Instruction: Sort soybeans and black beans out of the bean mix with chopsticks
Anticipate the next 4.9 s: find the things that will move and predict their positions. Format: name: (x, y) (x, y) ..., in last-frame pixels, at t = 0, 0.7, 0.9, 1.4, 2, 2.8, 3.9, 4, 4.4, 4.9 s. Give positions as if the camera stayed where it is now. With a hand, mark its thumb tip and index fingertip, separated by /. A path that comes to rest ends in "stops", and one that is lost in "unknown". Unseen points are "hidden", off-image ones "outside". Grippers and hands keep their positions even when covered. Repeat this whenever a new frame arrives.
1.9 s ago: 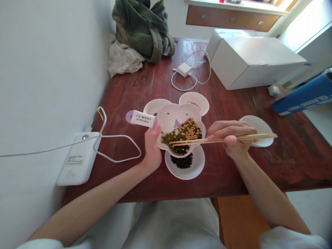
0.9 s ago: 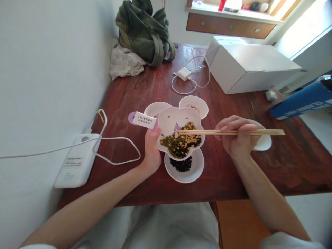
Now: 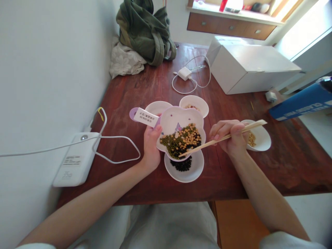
pair of wooden chopsticks: (223, 139) (217, 139) (218, 137) (218, 139) (221, 139) (217, 139) (227, 135) (230, 134) (225, 135) (221, 134)
right hand: (238, 127)/(215, 140) (230, 124)/(212, 139) (236, 118)/(216, 136) (230, 128)/(211, 141) (232, 129)/(212, 140) (232, 129)/(211, 142) (245, 123)/(219, 137) (246, 124)/(220, 137) (240, 125)/(217, 139) (238, 126)/(216, 142)

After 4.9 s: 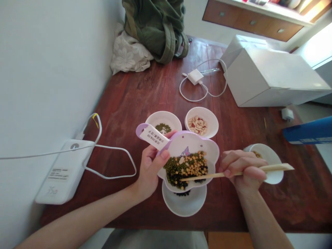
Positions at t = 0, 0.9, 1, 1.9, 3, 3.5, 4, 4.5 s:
purple and white cartoon dish with handle: (189, 159) (189, 162) (188, 162) (189, 162) (189, 161) (187, 162) (186, 165) (182, 163)
pair of wooden chopsticks: (236, 174) (246, 178) (244, 179) (234, 174) (241, 171) (270, 190) (245, 185) (249, 187)
left hand: (166, 151)/(174, 136) (169, 151)/(176, 133) (169, 151)/(176, 133) (169, 151)/(176, 133) (170, 151)/(176, 132) (168, 151)/(174, 132) (166, 155)/(173, 134) (160, 153)/(169, 132)
right hand: (262, 176)/(227, 179) (292, 180)/(242, 183) (284, 182)/(239, 183) (262, 172)/(227, 177) (282, 163)/(242, 175) (312, 197)/(257, 190) (277, 194)/(233, 184) (284, 198)/(237, 186)

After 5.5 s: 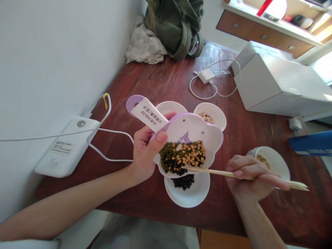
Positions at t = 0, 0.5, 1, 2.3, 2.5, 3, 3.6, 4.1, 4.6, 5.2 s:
purple and white cartoon dish with handle: (189, 144) (193, 148) (194, 148) (196, 148) (196, 148) (196, 147) (198, 151) stops
pair of wooden chopsticks: (243, 176) (237, 175) (237, 175) (230, 173) (229, 172) (231, 169) (252, 174) (237, 171) (233, 170) (234, 172)
left hand: (165, 132)/(176, 120) (172, 135)/(178, 122) (174, 134)/(178, 122) (176, 136)/(179, 123) (176, 136)/(178, 123) (174, 135)/(178, 122) (178, 136)/(183, 123) (179, 136)/(183, 123) (179, 136)/(183, 122) (177, 138)/(181, 123)
right hand: (282, 185)/(235, 180) (278, 181)/(230, 179) (277, 177)/(232, 177) (263, 175)/(223, 174) (262, 172)/(223, 174) (265, 165)/(227, 171) (293, 175)/(244, 176) (266, 168)/(227, 172) (266, 164)/(227, 172) (268, 170)/(226, 175)

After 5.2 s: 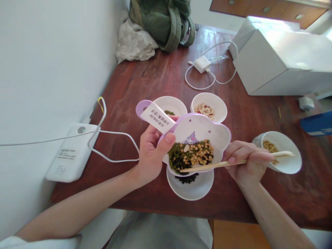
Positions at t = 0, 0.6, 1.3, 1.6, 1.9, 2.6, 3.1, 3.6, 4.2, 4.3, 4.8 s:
pair of wooden chopsticks: (236, 163) (246, 158) (241, 160) (241, 161) (240, 160) (243, 161) (240, 164) (247, 165) (243, 166) (244, 166) (247, 166)
left hand: (172, 134)/(177, 118) (170, 132)/(176, 118) (171, 133)/(177, 118) (172, 134)/(177, 118) (171, 134)/(178, 119) (170, 132)/(177, 119) (170, 131)/(176, 118) (169, 129)/(175, 117) stops
right hand: (272, 156)/(229, 165) (283, 152)/(239, 162) (276, 152)/(234, 162) (277, 155)/(233, 164) (274, 151)/(233, 162) (279, 154)/(237, 164) (280, 159)/(234, 167) (266, 166)/(230, 165) (275, 169)/(234, 167) (278, 169)/(236, 168) (265, 170)/(230, 167)

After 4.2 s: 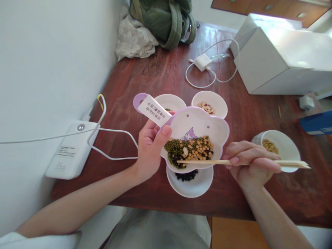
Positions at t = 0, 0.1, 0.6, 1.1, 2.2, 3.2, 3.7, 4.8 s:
purple and white cartoon dish with handle: (195, 139) (195, 139) (195, 139) (195, 139) (195, 139) (197, 141) (197, 141) (190, 131)
pair of wooden chopsticks: (242, 163) (243, 163) (246, 163) (241, 160) (235, 160) (255, 163) (246, 158) (258, 179)
left hand: (167, 125)/(174, 114) (167, 125)/(174, 114) (168, 125)/(174, 114) (168, 125)/(174, 115) (167, 125)/(174, 114) (172, 129)/(177, 117) (172, 129)/(177, 117) (160, 118)/(166, 112)
right hand: (274, 166)/(233, 165) (277, 166)/(235, 166) (264, 167)/(229, 165) (274, 157)/(232, 162) (266, 155)/(228, 162) (282, 162)/(238, 164) (273, 151)/(234, 159) (304, 205)/(244, 188)

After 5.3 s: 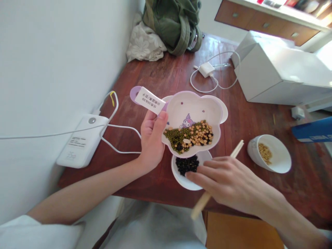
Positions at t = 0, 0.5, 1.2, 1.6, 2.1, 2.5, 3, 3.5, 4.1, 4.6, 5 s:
purple and white cartoon dish with handle: (191, 124) (187, 120) (187, 121) (188, 121) (189, 121) (189, 124) (197, 130) (194, 130) (193, 129) (197, 132) (198, 134)
pair of wooden chopsticks: (219, 178) (205, 163) (204, 165) (204, 164) (205, 164) (208, 172) (234, 152) (223, 159) (267, 121) outside (250, 154)
left hand: (166, 109)/(169, 112) (162, 109)/(165, 105) (164, 108)/(166, 107) (163, 109)/(166, 106) (165, 108)/(166, 106) (167, 109)/(169, 107) (176, 117)/(176, 109) (177, 115)/(175, 109) (176, 110)/(176, 117) (184, 119)/(183, 115) (185, 121)/(187, 118)
right hand: (196, 182)/(195, 187) (190, 165)/(185, 168) (186, 169)/(186, 171) (188, 167)/(188, 170) (190, 167)/(188, 170) (193, 176)/(190, 178) (207, 146)/(203, 144) (201, 150)/(199, 152) (244, 109)/(232, 110) unknown

